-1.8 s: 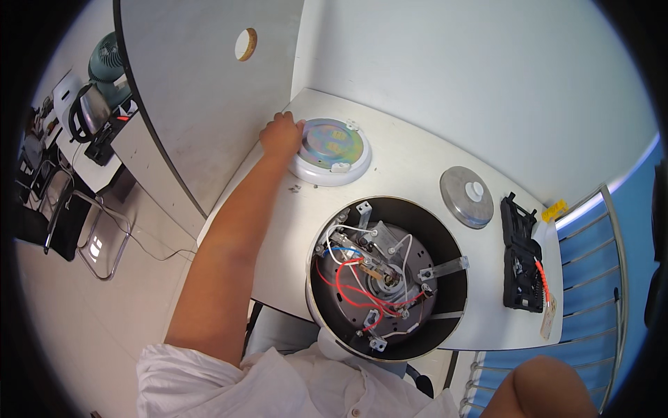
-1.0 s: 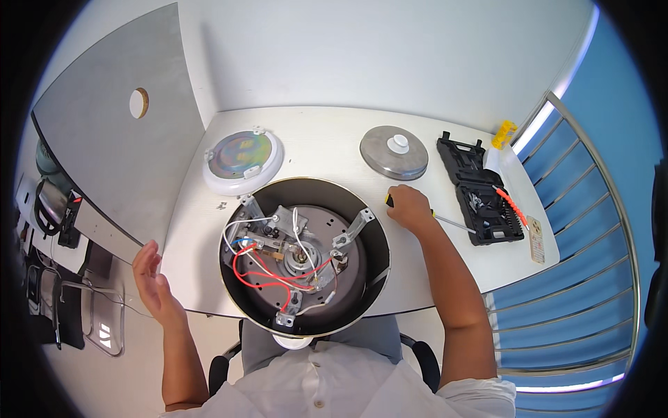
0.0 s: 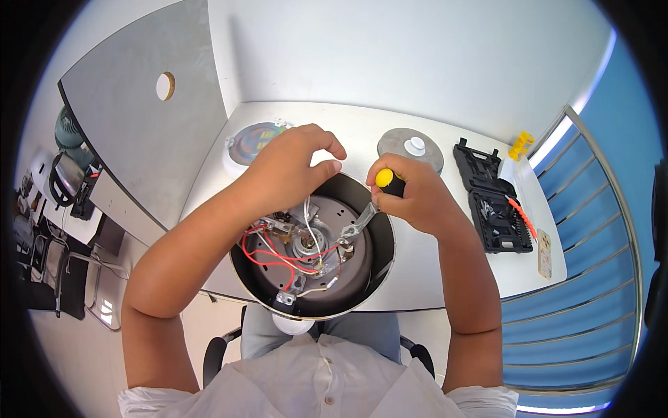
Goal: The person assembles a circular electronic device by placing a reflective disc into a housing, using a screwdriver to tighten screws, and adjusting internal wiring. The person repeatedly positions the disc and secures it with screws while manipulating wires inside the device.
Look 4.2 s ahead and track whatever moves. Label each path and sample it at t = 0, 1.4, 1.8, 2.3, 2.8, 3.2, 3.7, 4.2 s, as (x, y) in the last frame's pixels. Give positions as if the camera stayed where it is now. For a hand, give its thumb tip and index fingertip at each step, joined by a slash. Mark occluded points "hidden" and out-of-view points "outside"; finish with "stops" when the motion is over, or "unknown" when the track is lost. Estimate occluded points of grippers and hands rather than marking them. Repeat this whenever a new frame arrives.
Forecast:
black and yellow screwdriver: (390, 183) (401, 202) (405, 189) (408, 200) (403, 199) (419, 190) (424, 186) (456, 244)
left hand: (333, 167)/(336, 157) (200, 243)/(205, 233) (202, 239)/(208, 231) (198, 233)/(203, 228) (197, 238)/(200, 233) (200, 227)/(204, 221) (228, 160)/(230, 156) (231, 161)/(234, 157)
right hand: (378, 198)/(375, 185) (380, 197)/(379, 186) (382, 199)/(383, 191) (386, 203)/(386, 194) (384, 205)/(384, 194) (396, 191)/(398, 180) (416, 191)/(417, 180) (392, 203)/(391, 198)

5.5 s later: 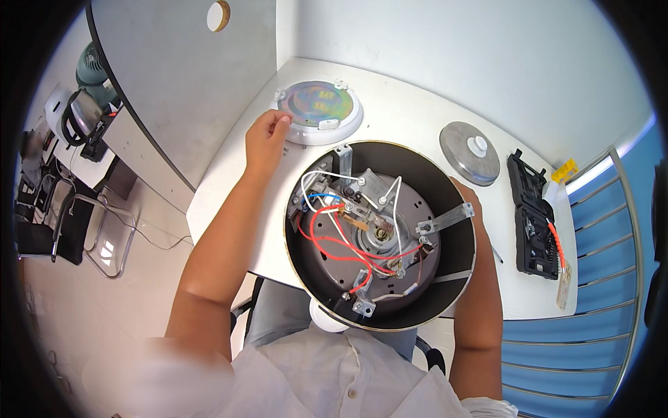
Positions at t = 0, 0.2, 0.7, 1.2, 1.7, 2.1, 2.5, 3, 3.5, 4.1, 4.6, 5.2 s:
black and yellow screwdriver: (496, 254) (497, 255) (497, 256) (496, 252) (496, 253) (495, 253) (520, 194) (503, 219) (497, 229) (498, 227) (493, 221) (497, 216)
right hand: (445, 193)/(444, 187) (444, 194)/(443, 187) (443, 195)/(444, 189) (443, 195)/(441, 190) (444, 196)/(441, 191) (437, 199)/(441, 190) (499, 193)/(504, 182) (476, 216)/(483, 205) (474, 220)/(479, 210) (477, 225)/(479, 208) (477, 230)/(475, 204) (475, 219)/(480, 202)

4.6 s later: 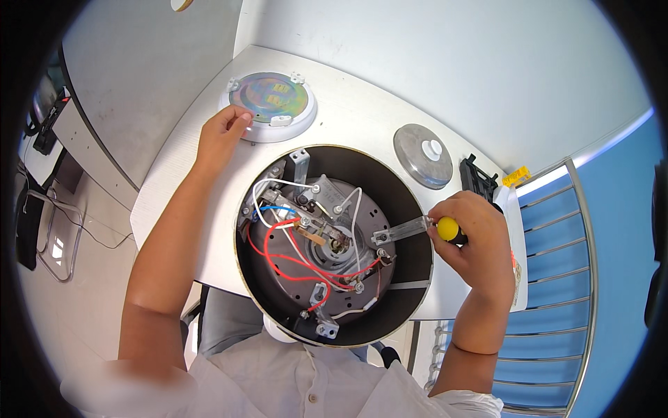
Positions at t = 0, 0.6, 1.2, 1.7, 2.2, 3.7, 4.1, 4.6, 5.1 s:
black and yellow screwdriver: (452, 232) (457, 228) (463, 224) (475, 226) (456, 228) (337, 134) (336, 135) (432, 72) (452, 71)
small dark screw: hidden hidden hidden hidden hidden hidden hidden (307, 140) (320, 144)
right hand: (434, 239)/(436, 216) (433, 229)/(441, 214) (439, 228)/(448, 210) (450, 228)/(459, 210) (436, 235)/(440, 216) (325, 160)/(320, 146) (328, 160)/(319, 144) (519, 12)/outside (558, 9)/outside

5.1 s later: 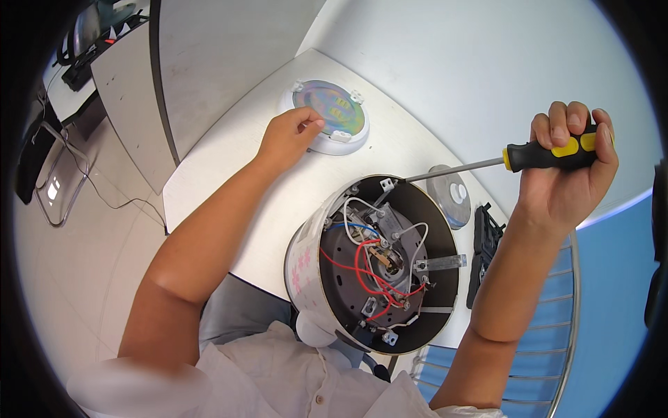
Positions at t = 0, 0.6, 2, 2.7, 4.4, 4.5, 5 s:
black and yellow screwdriver: (524, 157) (572, 196) (564, 346) (580, 212) (507, 107) (510, 107) (518, 114)
small dark screw: (409, 180) (423, 184) (483, 351) (458, 200) (394, 171) (397, 172) (404, 172)
left hand: (319, 124)/(319, 126) (382, 173)/(376, 160) (421, 327)/(430, 313) (418, 189)/(425, 149) (373, 183)/(382, 183) (374, 183)/(384, 181) (410, 119)/(421, 106)
right hand: (606, 137)/(598, 123) (645, 212)/(643, 193) (609, 372)/(620, 346) (644, 251)/(651, 197) (609, 66)/(572, 9) (613, 71)/(577, 17) (612, 78)/(584, 40)

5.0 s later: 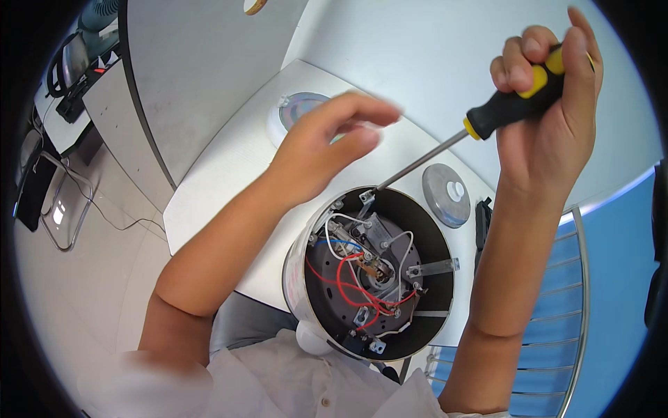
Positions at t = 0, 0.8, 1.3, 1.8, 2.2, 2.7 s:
black and yellow screwdriver: (491, 117) (488, 111) (500, 110) (486, 106) (479, 101) (488, 100)
left hand: (381, 133)/(397, 115) (498, 103)/(488, 104) (485, 106)/(489, 120) (475, 77)/(481, 95) (471, 71)/(478, 97) (485, 91)/(483, 103)
right hand: (595, 63)/(558, 24) (560, 19)/(547, 37) (544, 8)/(538, 21) (530, 19)/(527, 17) (534, 17)/(535, 19) outside/(542, 49)

